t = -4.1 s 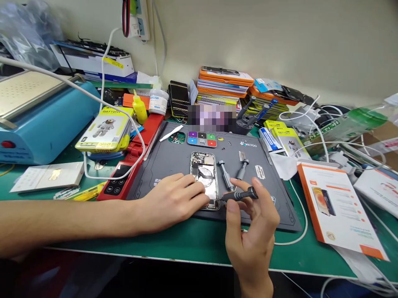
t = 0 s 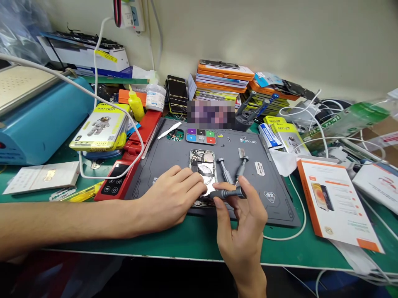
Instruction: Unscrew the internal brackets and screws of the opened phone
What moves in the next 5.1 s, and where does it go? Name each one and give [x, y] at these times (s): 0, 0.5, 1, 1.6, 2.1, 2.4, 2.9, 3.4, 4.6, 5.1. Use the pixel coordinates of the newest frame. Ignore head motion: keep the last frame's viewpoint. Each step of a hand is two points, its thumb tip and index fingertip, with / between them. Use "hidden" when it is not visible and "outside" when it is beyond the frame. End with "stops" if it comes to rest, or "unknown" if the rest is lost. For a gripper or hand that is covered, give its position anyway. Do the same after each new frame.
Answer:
gray precision screwdriver: [226, 193] [222, 194] [224, 194] [240, 196] [239, 194] [240, 195] [241, 195] [235, 195] [231, 196] [239, 203]
left hand: [192, 190]/[201, 190] [192, 191]/[198, 191] [198, 194]/[201, 192] [204, 195]/[202, 193] [207, 197]/[199, 194] [204, 195]/[198, 194] [203, 192]/[199, 193] [204, 194]/[201, 194] [204, 212]/[206, 200] [208, 203]/[206, 198]
right hand: [216, 202]/[243, 179] [215, 203]/[237, 182] [214, 203]/[242, 183] [226, 201]/[263, 181] [227, 200]/[261, 179] [229, 201]/[264, 180] [229, 201]/[264, 179] [226, 202]/[259, 179] [221, 201]/[244, 177] [228, 207]/[262, 183]

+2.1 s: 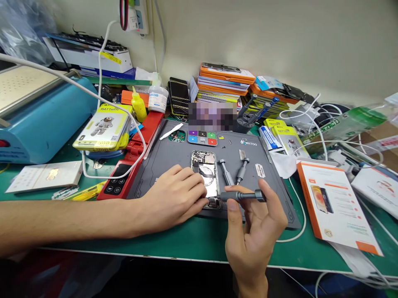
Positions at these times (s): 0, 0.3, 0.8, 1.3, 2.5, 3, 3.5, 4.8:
gray precision screwdriver: [240, 195] [241, 196] [242, 196] [237, 196] [232, 197] [241, 204] [260, 202] [255, 198]
opened phone: [205, 178] [205, 178] [205, 179] [204, 178] [203, 176] [205, 178] [209, 181] [209, 185]
left hand: [208, 198]/[201, 195] [205, 196]/[199, 195] [205, 193]/[200, 194] [205, 195]/[202, 195] [205, 213]/[207, 201] [209, 204]/[207, 199] [214, 196]/[212, 196] [176, 150]/[172, 152]
right hand: [228, 201]/[262, 181] [230, 202]/[265, 181] [230, 202]/[265, 181] [227, 203]/[260, 180] [222, 202]/[246, 179] [229, 208]/[263, 184] [251, 208]/[296, 191] [254, 204]/[278, 181]

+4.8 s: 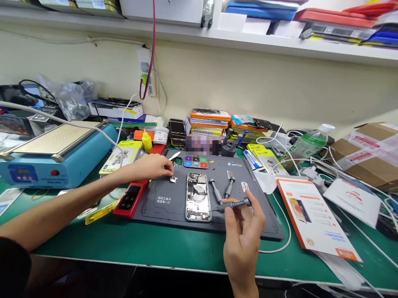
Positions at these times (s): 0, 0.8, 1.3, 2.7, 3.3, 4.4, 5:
gray precision screwdriver: [231, 205] [236, 203] [231, 201] hidden [216, 183] stops
gray precision screwdriver: [229, 188] [229, 188] [229, 188] [225, 183] [234, 192] [222, 195] [215, 202]
left hand: [173, 172]/[170, 175] [184, 205]/[186, 205] [174, 198]/[173, 208] [179, 206]/[176, 212] [179, 206]/[176, 212] [179, 204]/[176, 211] [175, 198]/[175, 209]
right hand: [230, 209]/[245, 190] [231, 203]/[256, 189] [229, 202]/[254, 191] [228, 183]/[230, 190] [231, 190]/[237, 183] [215, 199]/[226, 179] [216, 196]/[223, 181]

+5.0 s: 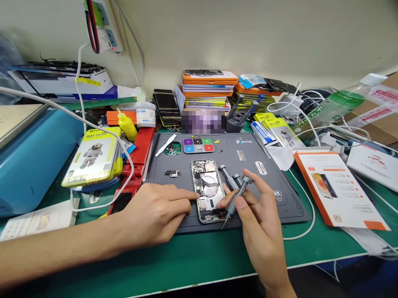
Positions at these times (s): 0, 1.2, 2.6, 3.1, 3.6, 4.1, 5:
gray precision screwdriver: [236, 199] [241, 200] [235, 202] [213, 203] [211, 204] [208, 205] [211, 202]
opened phone: [209, 190] [206, 205] [206, 200] stops
right hand: [241, 195]/[244, 171] [248, 190]/[246, 169] [223, 209]/[256, 184] [206, 211]/[224, 188] [205, 211]/[218, 189] [205, 212]/[215, 193] [206, 211]/[220, 187]

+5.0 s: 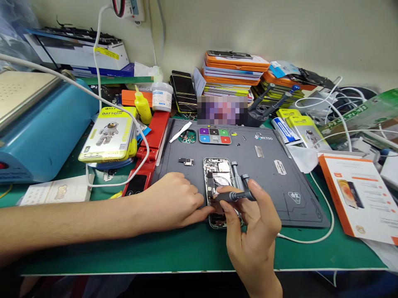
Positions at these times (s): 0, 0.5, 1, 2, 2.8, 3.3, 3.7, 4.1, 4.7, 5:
gray precision screwdriver: [232, 196] [222, 202] [233, 199] [246, 196] [232, 198] [233, 197] [236, 201] [247, 208] [253, 195] [252, 199]
left hand: [210, 209]/[189, 207] [210, 208]/[190, 209] [212, 202]/[203, 195] [215, 199]/[207, 199] [213, 199]/[204, 200] [213, 197]/[205, 199] [214, 196]/[208, 196] [214, 199]/[207, 198] [218, 199]/[205, 198] [216, 202]/[207, 202]
right hand: [223, 205]/[251, 182] [226, 212]/[237, 190] [222, 207]/[257, 190] [231, 205]/[271, 184] [222, 202]/[251, 185] [229, 210]/[253, 185] [222, 206]/[252, 192] [229, 210]/[267, 197] [243, 202]/[281, 176] [243, 206]/[279, 178]

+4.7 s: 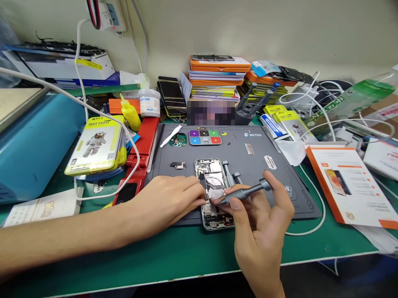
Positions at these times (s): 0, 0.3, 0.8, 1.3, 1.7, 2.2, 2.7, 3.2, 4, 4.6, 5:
gray precision screwdriver: [241, 193] [240, 197] [252, 198] [258, 199] [255, 198] [251, 197] [252, 197] [227, 209] [226, 207] [216, 218] [220, 219]
left hand: [208, 200]/[197, 200] [207, 203]/[200, 204] [205, 201]/[201, 200] [190, 185]/[188, 187] [183, 178]/[182, 181] [176, 175]/[182, 182] [180, 173]/[184, 181] [197, 204]/[201, 204] [196, 207]/[197, 210] [196, 209]/[191, 215] [204, 212]/[198, 211]
right hand: [232, 200]/[265, 172] [233, 204]/[263, 173] [243, 204]/[282, 178] [252, 205]/[287, 180] [250, 205]/[279, 179] [247, 201]/[272, 176] [241, 204]/[273, 177] [220, 217]/[249, 199] [219, 217]/[243, 195] [214, 222]/[225, 211] [221, 226]/[232, 206]

